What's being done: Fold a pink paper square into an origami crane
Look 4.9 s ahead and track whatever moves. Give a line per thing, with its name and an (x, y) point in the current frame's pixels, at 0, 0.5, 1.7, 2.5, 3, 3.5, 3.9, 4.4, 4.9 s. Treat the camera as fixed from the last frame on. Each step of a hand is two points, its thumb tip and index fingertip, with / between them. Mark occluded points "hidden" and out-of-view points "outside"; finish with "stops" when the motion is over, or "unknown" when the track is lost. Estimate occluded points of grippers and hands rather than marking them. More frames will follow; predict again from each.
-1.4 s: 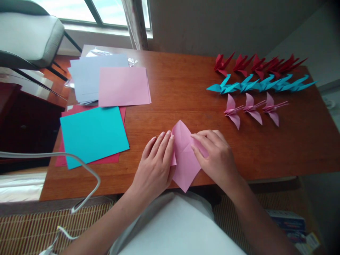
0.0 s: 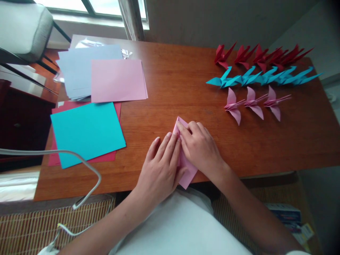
right hand: (182, 136)/(176, 121) (182, 136)/(177, 122) (182, 133)/(178, 118) (181, 132)/(178, 117) (181, 132)/(178, 117) (182, 132)/(178, 117) (182, 132)/(178, 114) (179, 125)/(181, 108) (178, 124)/(180, 109)

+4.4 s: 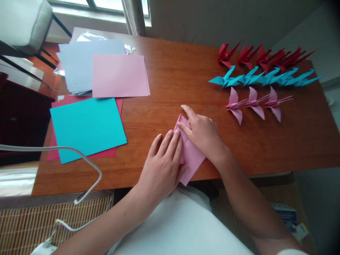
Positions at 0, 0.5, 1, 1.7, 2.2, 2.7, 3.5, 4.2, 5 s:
left hand: (186, 163)/(183, 138) (184, 163)/(184, 142) (182, 166)/(183, 144) stops
right hand: (181, 123)/(183, 106) (180, 122)/(182, 107) (178, 126)/(181, 108) (173, 132)/(180, 104) (181, 115)/(183, 99) (179, 117)/(180, 103) (175, 130)/(173, 110) (178, 111)/(178, 104) (175, 127)/(171, 107)

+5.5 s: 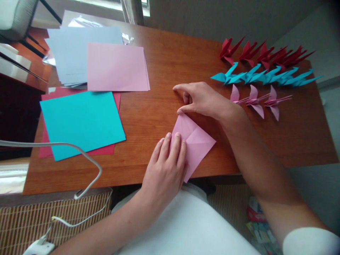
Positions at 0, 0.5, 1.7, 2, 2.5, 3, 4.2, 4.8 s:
creased pink paper square: (187, 145) (187, 144) (186, 144) (183, 143) (184, 150) (186, 149) (184, 153) (180, 151)
left hand: (184, 163)/(184, 142) (184, 164)/(185, 142) (182, 162)/(183, 141) (166, 147)/(170, 127) (167, 137)/(164, 122) (167, 140)/(166, 129) (172, 147)/(178, 137) (172, 147)/(178, 133)
right hand: (180, 110)/(172, 95) (177, 117)/(172, 96) (186, 98)/(183, 89) (194, 119)/(192, 110) (205, 139)/(203, 130) (203, 135)/(200, 128) (195, 144)/(195, 129) (192, 153)/(181, 141)

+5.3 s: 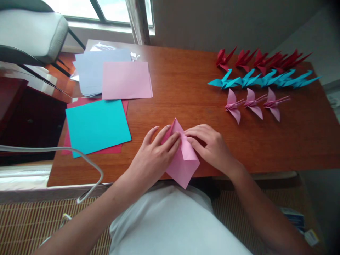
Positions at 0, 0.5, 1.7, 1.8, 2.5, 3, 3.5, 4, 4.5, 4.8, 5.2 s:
left hand: (174, 151)/(181, 141) (173, 152)/(181, 141) (166, 147)/(172, 134) (166, 146)/(170, 132) (163, 131)/(171, 119) (169, 147)/(177, 132) (170, 146)/(175, 130) (170, 146)/(176, 128) (172, 143)/(173, 121) (171, 141)/(174, 120) (171, 138)/(171, 118)
right hand: (189, 138)/(183, 138) (179, 121)/(182, 122) (204, 147)/(199, 140) (205, 144)/(200, 137) (199, 142)/(200, 134) (202, 137)/(206, 139) (197, 143)/(199, 140) (197, 148)/(199, 145) (196, 144)/(195, 143) (199, 142)/(198, 136) (196, 147)/(187, 133)

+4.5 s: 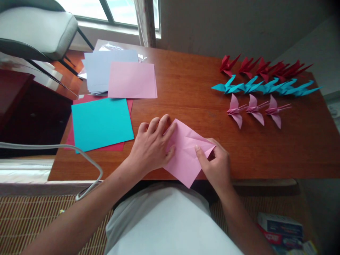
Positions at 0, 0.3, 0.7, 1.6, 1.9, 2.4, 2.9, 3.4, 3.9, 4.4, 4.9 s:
left hand: (174, 144)/(176, 122) (173, 142)/(177, 121) (173, 139)/(174, 119) (174, 139)/(175, 119) (173, 138)/(174, 119) (174, 138)/(175, 119) (174, 138)/(175, 119) (174, 142)/(178, 126) (177, 152)/(183, 138) (177, 152)/(182, 138) (177, 153)/(183, 142)
right hand: (198, 146)/(197, 145) (200, 144)/(200, 138) (198, 149)/(189, 135) (193, 155)/(181, 149) (195, 154)/(186, 144) (190, 156)/(182, 151) (189, 156)/(182, 150) (189, 156)/(181, 150) (189, 156)/(182, 150) (188, 160)/(182, 152) (190, 159)/(182, 153)

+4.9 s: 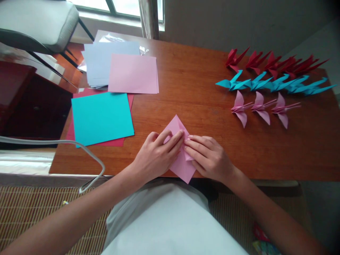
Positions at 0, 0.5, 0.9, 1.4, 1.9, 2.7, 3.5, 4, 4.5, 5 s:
right hand: (190, 157)/(183, 150) (193, 138)/(187, 133) (180, 120)/(179, 120) (178, 113)/(182, 117) (178, 111)/(182, 115) (181, 120)/(185, 120) (185, 132)/(190, 128) (176, 113)/(182, 115) (182, 123)/(190, 122) (185, 129)/(193, 128)

